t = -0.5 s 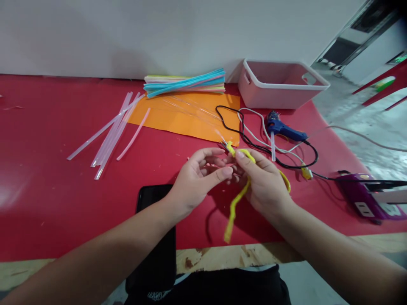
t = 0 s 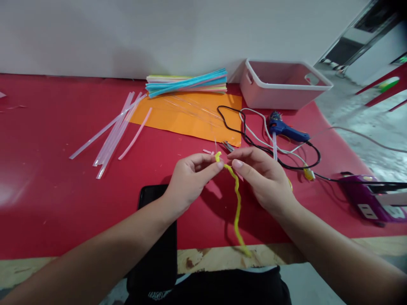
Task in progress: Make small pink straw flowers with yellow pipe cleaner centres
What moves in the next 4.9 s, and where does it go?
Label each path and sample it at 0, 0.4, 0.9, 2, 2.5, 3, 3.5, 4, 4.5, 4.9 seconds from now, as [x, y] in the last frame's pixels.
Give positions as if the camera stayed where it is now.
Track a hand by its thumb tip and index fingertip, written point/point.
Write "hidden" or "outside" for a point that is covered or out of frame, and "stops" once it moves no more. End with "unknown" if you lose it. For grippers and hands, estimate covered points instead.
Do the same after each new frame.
yellow pipe cleaner: [237, 191] [221, 201] [217, 206] [216, 211] [217, 204] [187, 174] [194, 178] [189, 177] [193, 176] [201, 199]
thin wire stem: [216, 145] [230, 142] [251, 138] [252, 138] [238, 135] [258, 145] [283, 146] [259, 142] [277, 155] [271, 142]
left hand: [229, 166]/[224, 165] [234, 172]/[226, 169] [228, 171]/[224, 172] [235, 179]/[234, 179] [234, 180]/[228, 173] [233, 170]/[230, 179] [242, 175]/[236, 175] [237, 171]/[235, 178] [242, 183]/[236, 193] [230, 173]/[225, 178]
right hand: [232, 163]/[231, 160] [233, 165]/[234, 165] [231, 175]/[228, 176] [234, 172]/[230, 173] [230, 161]/[230, 165] [234, 171]/[233, 171] [242, 164]/[243, 171] [236, 168]/[235, 170] [240, 176]/[239, 183] [230, 173]/[232, 169]

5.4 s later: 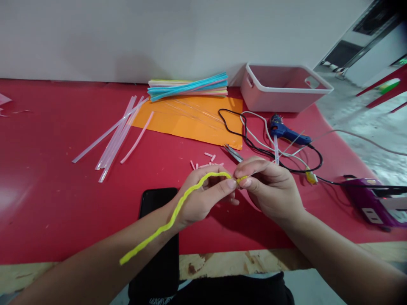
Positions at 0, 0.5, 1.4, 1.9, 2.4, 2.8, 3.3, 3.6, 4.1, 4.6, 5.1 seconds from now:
yellow pipe cleaner: [192, 189] [232, 148] [233, 168] [228, 170] [243, 178] [231, 167] [231, 179] [231, 170] [229, 176] [235, 178] [226, 170]
thin wire stem: [285, 151] [262, 223] hidden hidden hidden hidden hidden hidden hidden hidden hidden
left hand: [243, 181]/[236, 188] [232, 170]/[226, 170] [233, 171]/[229, 166] [227, 167]/[225, 171] [237, 184]/[236, 188] [230, 164]/[225, 170] [230, 180]/[228, 185] [235, 168]/[220, 174] [239, 175]/[223, 181] [242, 185]/[227, 188] [228, 166]/[219, 175]
right hand: [238, 181]/[240, 180] [237, 180]/[229, 179] [238, 175]/[237, 172] [238, 180]/[230, 176] [246, 172]/[246, 176] [241, 178]/[234, 177] [237, 182]/[236, 184] [240, 179]/[234, 180] [235, 185]/[231, 187] [240, 171]/[239, 172] [235, 182]/[229, 182]

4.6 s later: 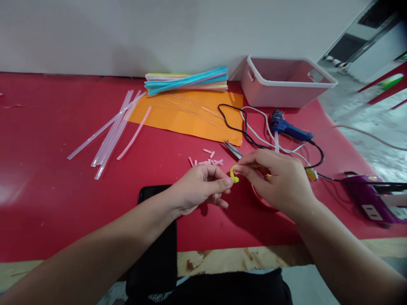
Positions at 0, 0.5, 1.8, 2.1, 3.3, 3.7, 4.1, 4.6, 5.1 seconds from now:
yellow pipe cleaner: [234, 175] [225, 167] [232, 164] [234, 167] [235, 176] [227, 170] [239, 180] [228, 161] [227, 169]
left hand: [241, 182]/[226, 185] [227, 162]/[218, 172] [227, 169]/[226, 177] [228, 170]/[227, 182] [231, 180]/[227, 193] [227, 168]/[221, 179] [239, 184]/[232, 200] [225, 163]/[218, 175] [223, 166]/[220, 179]
right hand: [239, 168]/[238, 169] [234, 179]/[228, 179] [237, 169]/[234, 165] [235, 169]/[230, 168] [238, 167]/[233, 169] [235, 181]/[228, 183] [242, 165]/[237, 167] [244, 170]/[237, 173] [233, 181]/[231, 180]

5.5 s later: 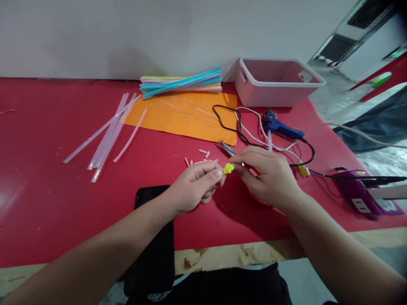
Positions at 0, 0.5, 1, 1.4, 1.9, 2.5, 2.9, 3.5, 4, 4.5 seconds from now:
yellow pipe cleaner: [228, 169] [237, 179] [220, 168] [227, 177] [233, 185] [228, 169] [224, 176] [231, 179] [219, 163] [219, 162]
left hand: [224, 169]/[219, 186] [229, 187]/[222, 198] [215, 165]/[212, 179] [225, 183]/[217, 193] [233, 191]/[227, 204] [225, 169]/[219, 186] [225, 177]/[220, 189] [228, 182]/[222, 196] [216, 162]/[214, 174] [221, 166]/[215, 173]
right hand: [233, 164]/[228, 165] [239, 162]/[236, 165] [228, 183]/[221, 192] [232, 172]/[229, 176] [233, 168]/[228, 172] [235, 169]/[228, 171] [232, 173]/[228, 178] [233, 166]/[229, 166] [227, 174]/[223, 173] [223, 168]/[220, 170]

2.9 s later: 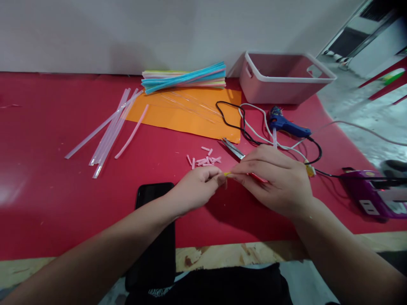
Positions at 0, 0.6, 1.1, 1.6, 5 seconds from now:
yellow pipe cleaner: [227, 175] [235, 178] [222, 161] [222, 160] [216, 157]
left hand: [228, 175]/[223, 188] [232, 180]/[225, 194] [219, 160]/[217, 172] [224, 164]/[218, 171] unknown
right hand: [235, 171]/[231, 176] [237, 164]/[233, 164] [230, 172]/[227, 171] [226, 166]/[224, 168] [218, 163]/[212, 160]

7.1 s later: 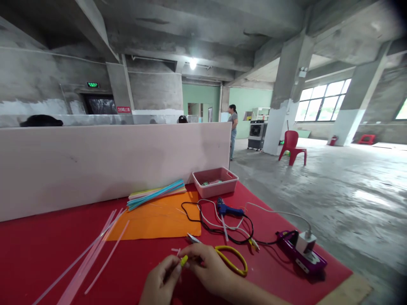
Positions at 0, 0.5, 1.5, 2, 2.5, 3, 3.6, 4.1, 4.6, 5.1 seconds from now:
yellow pipe cleaner: [184, 260] [184, 261] [178, 253] [191, 274] [182, 258] [185, 271] [181, 255] [181, 257] [184, 260] [185, 261]
left hand: [183, 261]/[181, 276] [183, 264]/[185, 275] [176, 254]/[177, 270] [185, 287]/[187, 296] unknown
right hand: [188, 264]/[178, 258] [187, 266]/[184, 267] [186, 261]/[185, 269] [191, 262]/[187, 269] [190, 261]/[185, 266] [189, 264]/[187, 271] [190, 262]/[186, 265] [187, 270]/[185, 269] [187, 270]/[183, 276] [192, 256]/[187, 262]

